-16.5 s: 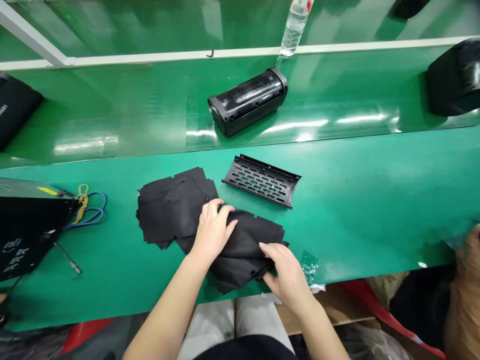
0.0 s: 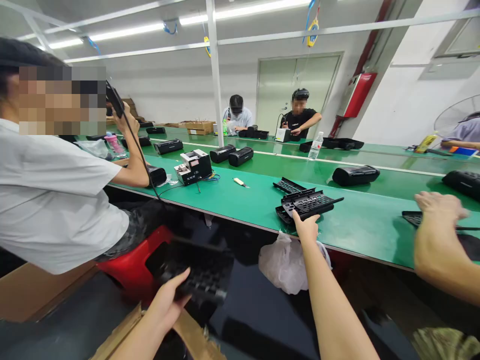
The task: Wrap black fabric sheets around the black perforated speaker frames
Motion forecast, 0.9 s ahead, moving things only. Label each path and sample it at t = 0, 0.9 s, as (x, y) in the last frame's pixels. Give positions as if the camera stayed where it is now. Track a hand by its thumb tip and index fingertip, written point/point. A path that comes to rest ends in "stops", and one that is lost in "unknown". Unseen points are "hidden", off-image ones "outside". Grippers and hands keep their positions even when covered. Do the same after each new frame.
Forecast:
stack of black perforated speaker frames: (197, 272) (259, 200)
left hand: (194, 264)/(194, 263) (254, 191)/(254, 198)

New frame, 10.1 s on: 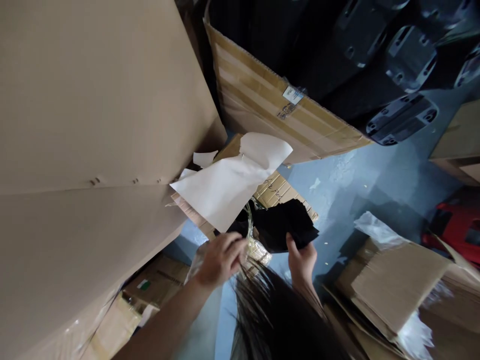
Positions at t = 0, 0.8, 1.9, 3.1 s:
bundle of black fabric sheets: (283, 226) (229, 197) (218, 203) (218, 191)
left hand: (237, 242)/(242, 227) (204, 232)/(208, 225) (207, 195)/(212, 183) (174, 226)/(208, 209)
right hand: (288, 234)/(290, 236) (242, 195)/(243, 193) (233, 189)/(243, 170) (274, 241)/(273, 230)

